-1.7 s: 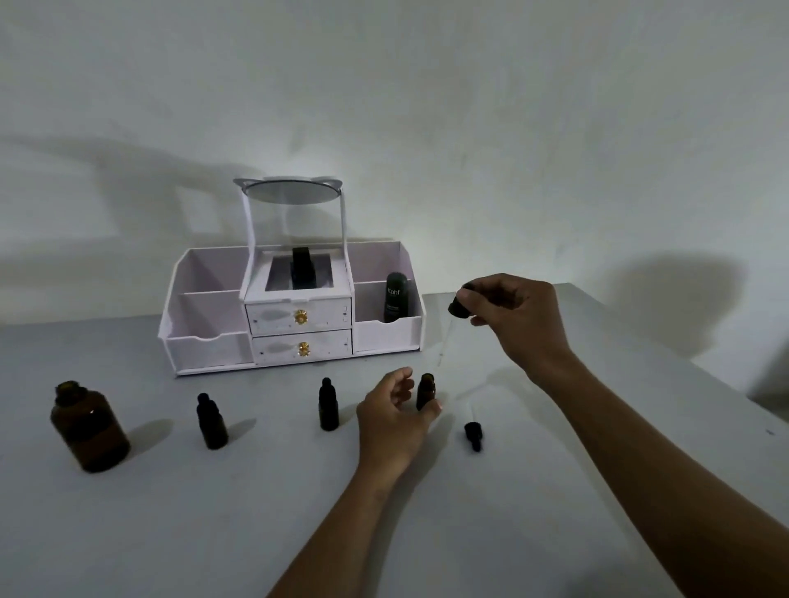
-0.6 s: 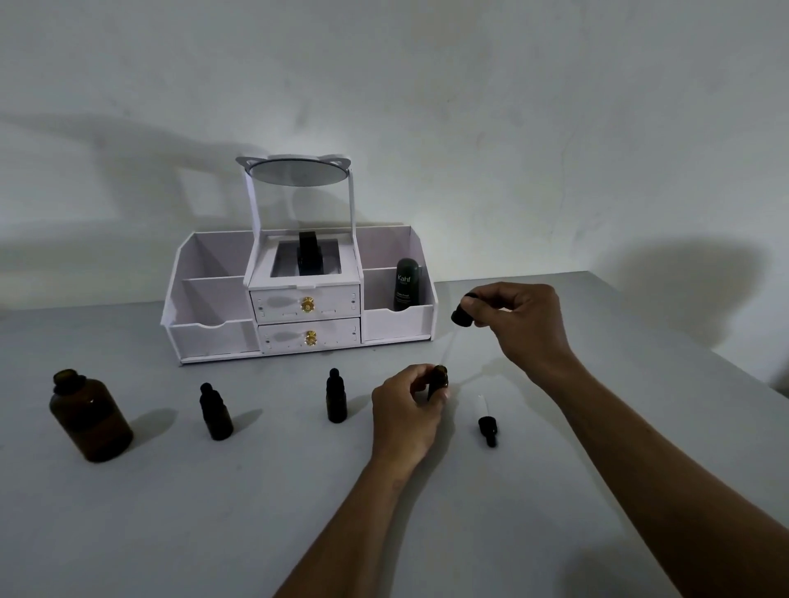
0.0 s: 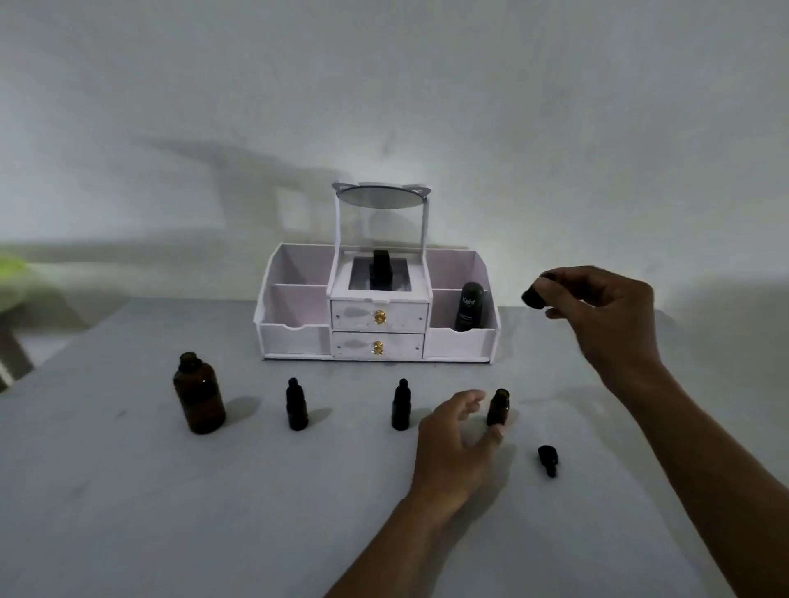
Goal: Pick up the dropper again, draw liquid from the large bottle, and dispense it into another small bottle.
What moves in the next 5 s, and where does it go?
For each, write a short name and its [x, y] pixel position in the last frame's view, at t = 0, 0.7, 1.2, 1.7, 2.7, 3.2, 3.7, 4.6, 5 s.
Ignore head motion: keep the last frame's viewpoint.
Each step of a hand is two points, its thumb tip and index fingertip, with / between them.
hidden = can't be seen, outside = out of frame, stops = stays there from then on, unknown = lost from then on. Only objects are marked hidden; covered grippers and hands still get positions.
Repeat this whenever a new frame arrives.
large black-capped glass dropper: [535, 297] [240, 279] [192, 278] [186, 302] [170, 310] [330, 234] [514, 309] [541, 341] [538, 344]
left hand: [506, 423]/[489, 388] [176, 402]/[142, 357] [190, 385]/[164, 351] [197, 390]/[175, 358] [194, 392]/[174, 359] [233, 409]/[204, 381] [477, 418]/[460, 388] [511, 411]/[495, 381] [509, 410]/[500, 386]
right hand: [540, 281]/[538, 282] [249, 264]/[243, 258] [198, 263]/[194, 254] [189, 287]/[188, 284] [167, 293]/[166, 294] [343, 219]/[337, 214] [523, 298]/[522, 289] [549, 328]/[547, 326] [546, 332]/[543, 330]

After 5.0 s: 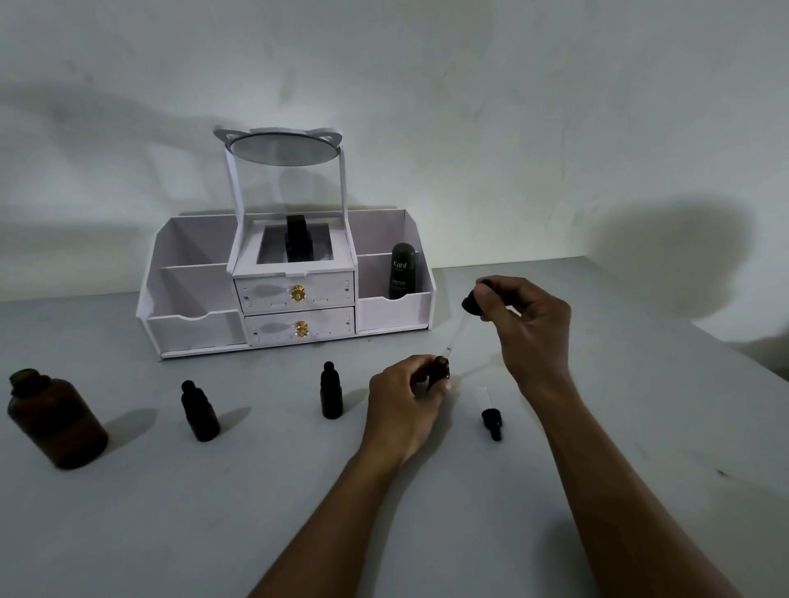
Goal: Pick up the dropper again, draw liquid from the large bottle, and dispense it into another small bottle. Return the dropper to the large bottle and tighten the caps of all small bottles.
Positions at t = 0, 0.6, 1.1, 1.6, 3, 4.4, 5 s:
large black-capped glass dropper: [473, 303] [470, 309] [466, 307] [352, 262] outside [21, 376] [21, 376]
small black-capped glass dropper: [492, 419] [492, 419] [492, 419] hidden hidden hidden [502, 404]
left hand: [450, 378]/[439, 353] [450, 378]/[438, 352] [449, 378]/[437, 351] [369, 444]/[356, 410] [67, 422]/[18, 397] [220, 502]/[194, 482] [443, 408]/[427, 383]
right hand: [481, 289]/[478, 287] [479, 294]/[471, 295] [473, 293]/[470, 291] [362, 243]/[363, 230] outside [465, 411]/[467, 391] [488, 403]/[497, 378]

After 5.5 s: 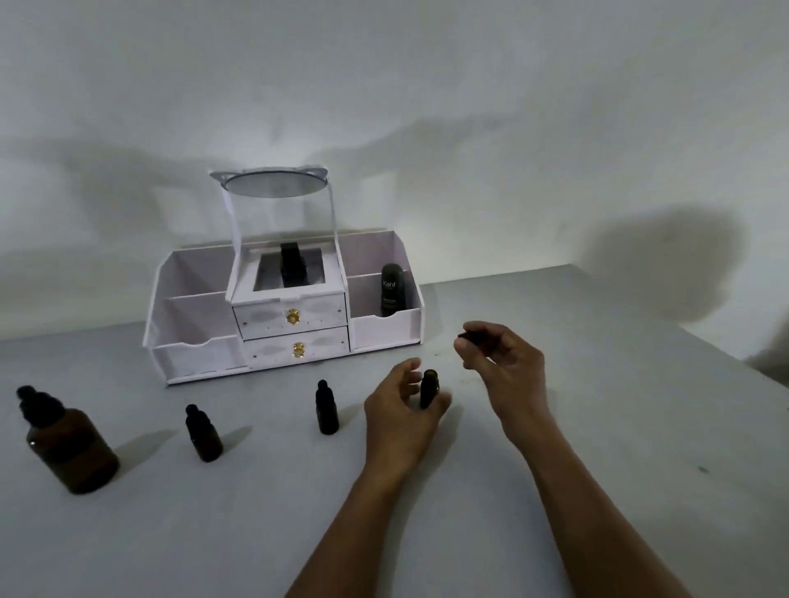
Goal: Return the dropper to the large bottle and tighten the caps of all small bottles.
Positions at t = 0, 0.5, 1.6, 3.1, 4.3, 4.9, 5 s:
small black-capped glass dropper: [471, 338] [446, 351] [430, 373] [431, 371] hidden hidden hidden
left hand: [451, 389]/[419, 355] [437, 391]/[431, 369] [435, 387]/[430, 368] [437, 390]/[429, 370] outside [82, 457]/[60, 421] [83, 455]/[61, 420]
right hand: [456, 345]/[464, 328] [441, 362]/[441, 342] [420, 382]/[427, 355] [425, 376]/[424, 345] [49, 423]/[40, 378] [30, 415]/[19, 380] [34, 416]/[23, 384]

